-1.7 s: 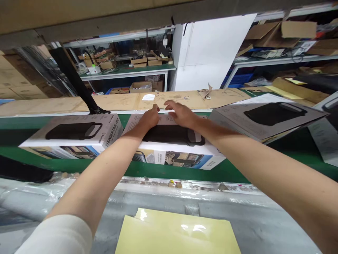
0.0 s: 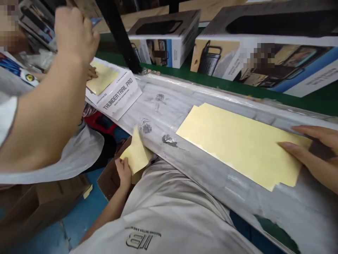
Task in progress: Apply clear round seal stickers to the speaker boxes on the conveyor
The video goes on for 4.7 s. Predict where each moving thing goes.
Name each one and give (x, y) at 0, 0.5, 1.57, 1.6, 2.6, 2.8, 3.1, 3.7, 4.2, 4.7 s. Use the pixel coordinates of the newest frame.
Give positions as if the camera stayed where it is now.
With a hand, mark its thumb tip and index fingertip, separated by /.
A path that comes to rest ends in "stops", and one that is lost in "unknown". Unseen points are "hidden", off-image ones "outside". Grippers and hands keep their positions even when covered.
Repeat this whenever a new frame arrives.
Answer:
yellow sticker backing sheet: (136, 152) (139, 159) (142, 152) (142, 152) (142, 152) (142, 152) hidden hidden hidden hidden
clear round seal sticker: hidden hidden hidden hidden hidden hidden (197, 118) (246, 109) outside hidden
left hand: (128, 157)/(133, 161) (148, 166)/(140, 172) (215, 113)/(218, 115) (215, 113)/(218, 115) (217, 113)/(215, 121) (216, 114)/(215, 120) (213, 113)/(215, 119) (210, 119)/(213, 124) (317, 18)/outside (280, 24)/(279, 8)

